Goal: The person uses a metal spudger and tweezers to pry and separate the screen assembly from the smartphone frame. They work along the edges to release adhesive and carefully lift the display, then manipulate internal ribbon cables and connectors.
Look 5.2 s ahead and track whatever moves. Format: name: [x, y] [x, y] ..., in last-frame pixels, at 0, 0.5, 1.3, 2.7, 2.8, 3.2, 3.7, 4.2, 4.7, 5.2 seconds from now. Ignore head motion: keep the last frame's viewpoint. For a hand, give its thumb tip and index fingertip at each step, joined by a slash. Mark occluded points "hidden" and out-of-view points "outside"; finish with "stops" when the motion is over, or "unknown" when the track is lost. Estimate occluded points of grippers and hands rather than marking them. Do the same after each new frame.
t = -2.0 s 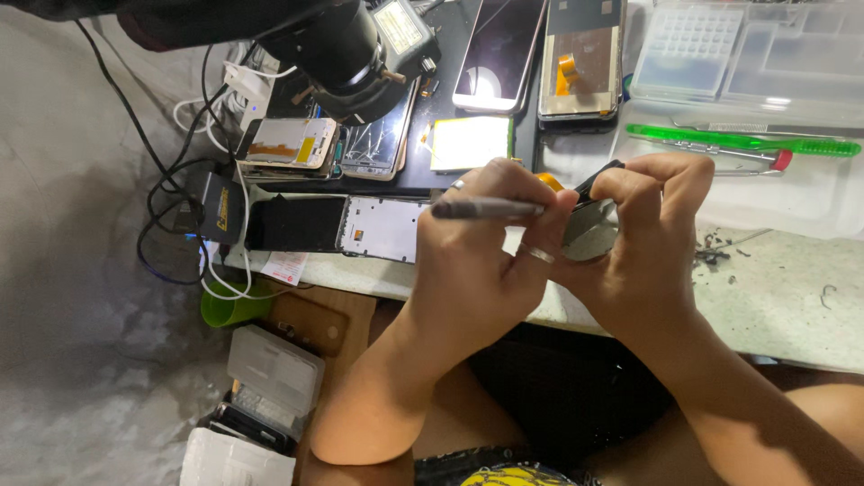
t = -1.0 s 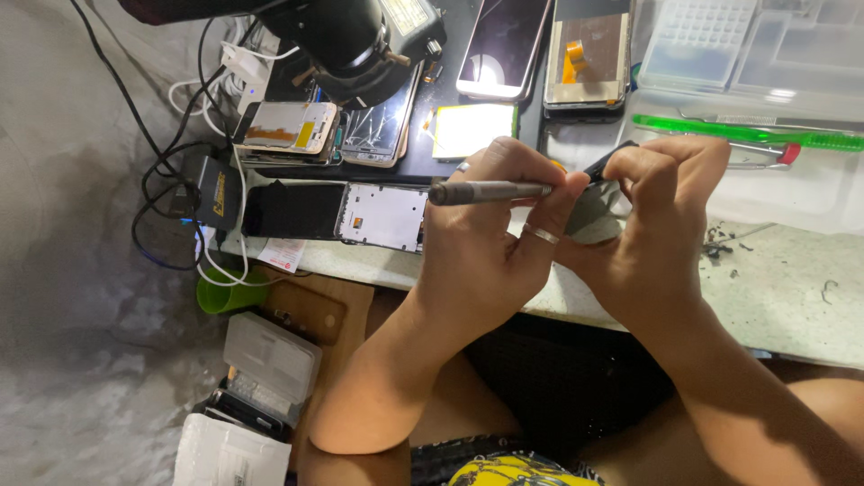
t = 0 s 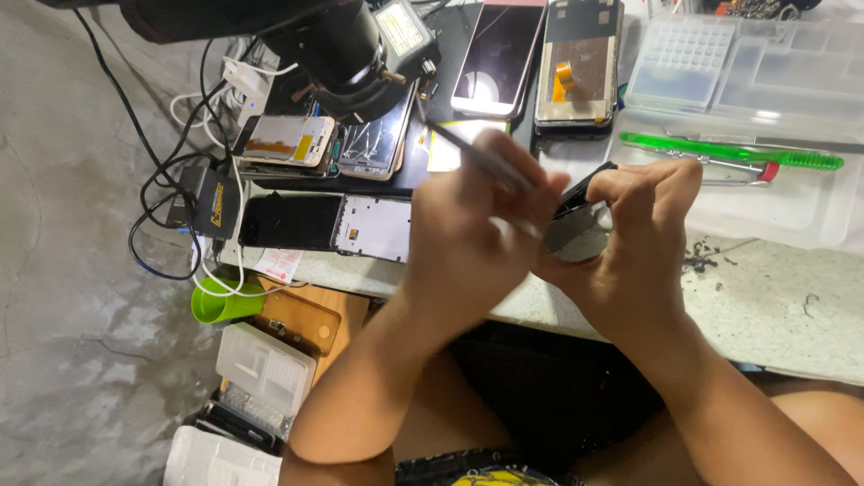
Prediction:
knurled metal precision knife: [489, 161] [526, 303] [458, 138] [441, 212] [421, 245] [437, 275] [484, 314] [513, 321] [529, 291] [573, 162]
left hand: [563, 182]/[536, 184] [554, 243]/[555, 222] [545, 167]/[516, 175] [528, 205]/[506, 202] [521, 214]/[497, 209] [514, 246]/[479, 228] [516, 262]/[525, 241] [531, 270]/[536, 245] [538, 258]/[549, 222] [544, 207]/[560, 124]
right hand: [526, 236]/[613, 173] [523, 229]/[618, 152] [526, 236]/[591, 182] stops

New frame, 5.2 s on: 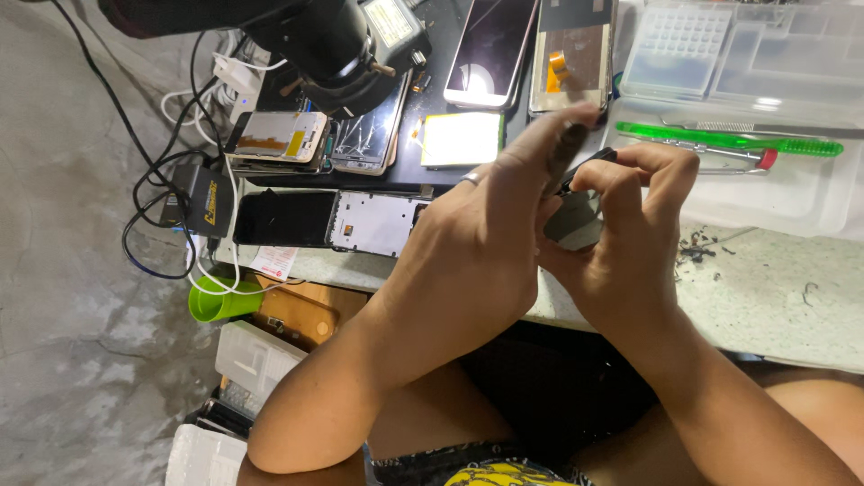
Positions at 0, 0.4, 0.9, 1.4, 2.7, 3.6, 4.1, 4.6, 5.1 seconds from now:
black phone screen assembly with orange ribbon cable: [575, 211] [566, 211] [576, 205] [570, 209] [568, 201] [563, 211] [538, 213] [528, 238] [520, 241]
knurled metal precision knife: [566, 153] [502, 118] [495, 158] [504, 321] [455, 181] [466, 255] [439, 278] [428, 284] [404, 288]
left hand: [537, 199]/[551, 114] [526, 190]/[520, 99] [533, 194]/[509, 140] [523, 263]/[534, 246] [522, 195]/[477, 157] [532, 228]/[484, 230] [503, 243]/[453, 252] [493, 254]/[440, 254] [471, 263]/[419, 266]
right hand: [520, 227]/[588, 179] [516, 230]/[584, 176] [534, 217]/[604, 168] [523, 217]/[600, 158] [525, 216]/[597, 164] [492, 250]/[578, 183] [494, 251]/[571, 191] [502, 266]/[548, 200] [497, 268]/[530, 205]

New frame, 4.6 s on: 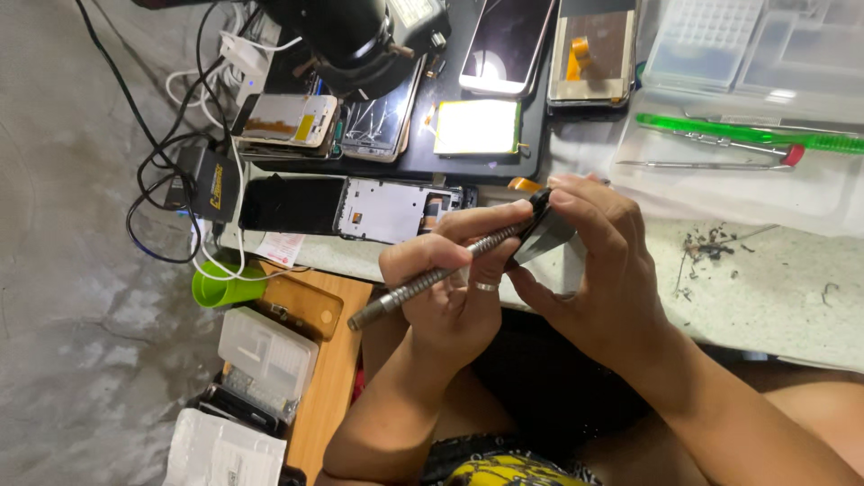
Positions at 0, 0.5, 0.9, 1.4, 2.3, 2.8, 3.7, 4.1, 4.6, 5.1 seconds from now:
black phone screen assembly with orange ribbon cable: [543, 231] [534, 233] [563, 224] [582, 217] [586, 218] [587, 219] [569, 229] [571, 230] [570, 230] [564, 221]
knurled metal precision knife: [440, 274] [416, 278] [414, 262] [439, 238] [475, 209] [478, 215] [466, 269] [464, 263] [462, 259] [462, 249]
thin double-ended metal spudger: [703, 165] [703, 165] [703, 165] [703, 165] [703, 165] [703, 165] [703, 165] [707, 150] [733, 138] [634, 192]
left hand: [507, 245]/[454, 245] [485, 254]/[431, 256] [473, 250]/[426, 249] [481, 235]/[446, 227] [512, 223]/[489, 201] [517, 226]/[494, 205] [508, 258]/[486, 234] [509, 255]/[490, 231] [507, 254]/[485, 227] [508, 245]/[486, 223]
right hand: [513, 259]/[567, 191] [507, 260]/[546, 197] [526, 249]/[528, 211] [542, 245]/[519, 219] [537, 243]/[551, 225] [536, 245]/[552, 228] [717, 180]/[717, 164] [729, 160]/[732, 164] [663, 196]/[680, 166] [584, 226]/[597, 208]

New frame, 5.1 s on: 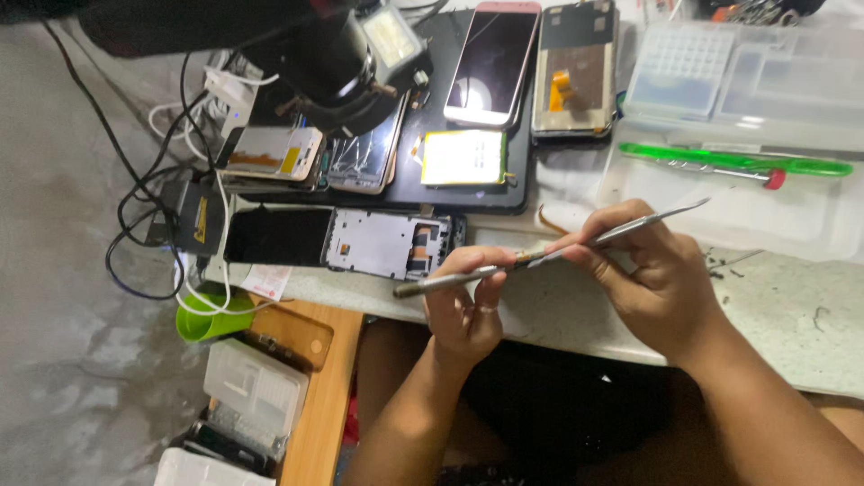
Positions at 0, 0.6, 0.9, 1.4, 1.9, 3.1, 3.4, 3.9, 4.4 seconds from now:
black phone screen assembly with orange ribbon cable: [553, 248] [543, 255] [537, 254] [538, 257] [545, 257] [557, 251] [559, 255] [548, 249] [541, 251]
knurled metal precision knife: [452, 279] [433, 269] [433, 263] [435, 269] [427, 246] [442, 255] [441, 238] [442, 236] [458, 251]
thin double-ended metal spudger: [621, 231] [616, 229] [607, 231] [588, 247] [569, 274] [577, 274] [579, 271] [585, 256] [593, 255]
left hand: [499, 273]/[475, 252] [485, 269]/[459, 250] [486, 268]/[458, 251] [484, 270]/[458, 255] [480, 263]/[456, 245] [489, 263]/[458, 232] [488, 256]/[461, 230] [488, 252]/[460, 228] [501, 256]/[478, 241]
right hand: [574, 253]/[586, 234] [577, 248]/[596, 231] [570, 250]/[588, 233] [555, 258]/[574, 246] [531, 270]/[552, 261] [532, 264]/[549, 256] [536, 266]/[552, 258] [550, 252]/[568, 245] [556, 249]/[580, 238]

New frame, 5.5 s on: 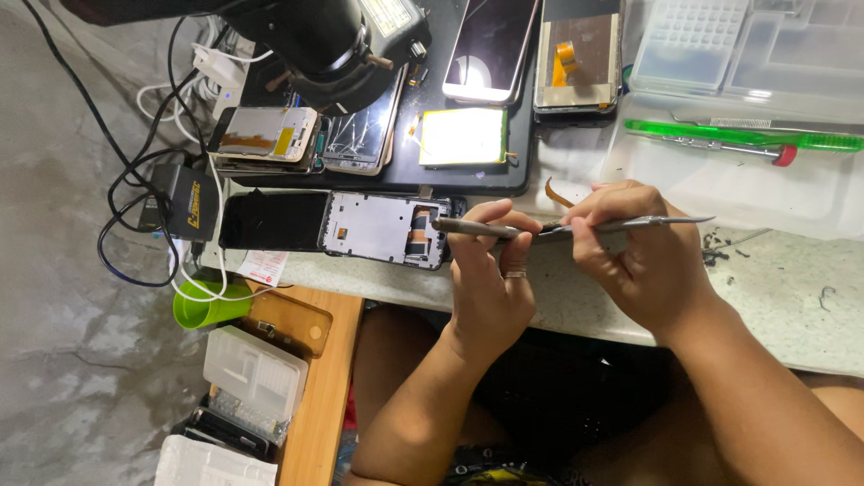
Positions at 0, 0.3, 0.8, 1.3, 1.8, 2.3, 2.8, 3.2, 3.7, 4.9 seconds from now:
black phone screen assembly with orange ribbon cable: [555, 231] [555, 225] [551, 229] [555, 228] [561, 228] [565, 226] [569, 229] [569, 228] [575, 229] [584, 228]
knurled metal precision knife: [483, 229] [481, 226] [493, 227] [488, 222] [509, 220] [506, 210] [529, 204] [514, 202] [522, 207] [534, 191]
thin double-ended metal spudger: [629, 223] [638, 214] [627, 220] [629, 224] [636, 223] [651, 214] [659, 203] [660, 211] [660, 213] [680, 203]
left hand: [524, 234]/[500, 206] [522, 233]/[497, 205] [526, 235]/[507, 210] [526, 229]/[501, 209] [541, 231]/[527, 211] [535, 223]/[515, 202] [551, 222]/[533, 198] [546, 218]/[522, 196] [562, 219]/[535, 197] [574, 212]/[546, 187]
right hand: [577, 223]/[601, 209] [585, 218]/[615, 202] [571, 228]/[598, 213] [578, 224]/[604, 213] [580, 224]/[608, 212] [588, 215]/[618, 200] [590, 218]/[622, 198] [596, 215]/[626, 201] [602, 214]/[632, 200] [619, 212]/[654, 197]

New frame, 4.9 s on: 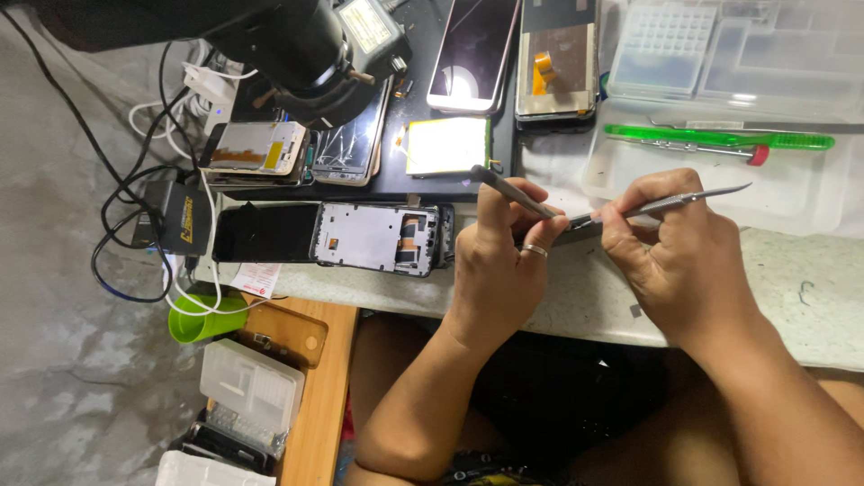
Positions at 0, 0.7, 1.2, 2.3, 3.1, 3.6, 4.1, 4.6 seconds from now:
black phone screen assembly with orange ribbon cable: [570, 231] [557, 229] [537, 232] [536, 235] [535, 221] [528, 225] [517, 229] [514, 228]
knurled metal precision knife: [520, 196] [534, 212] [527, 212] [518, 216] [509, 204] [557, 188] [528, 161] [528, 162]
thin double-ended metal spudger: [661, 204] [658, 207] [671, 184] [642, 215] [675, 183] [656, 198] [673, 182] [699, 162]
left hand: [559, 215]/[531, 191] [564, 223]/[549, 208] [559, 215]/[540, 201] [557, 220]/[534, 206] [550, 204]/[528, 189] [572, 197]/[558, 179] [569, 185]/[540, 161] [567, 184]/[540, 164]
right hand: [604, 214]/[637, 199] [594, 214]/[627, 198] [605, 202]/[640, 184] [588, 215]/[622, 202] [606, 197]/[649, 175] [599, 198]/[636, 184] [611, 185]/[650, 171] [636, 172]/[668, 157]

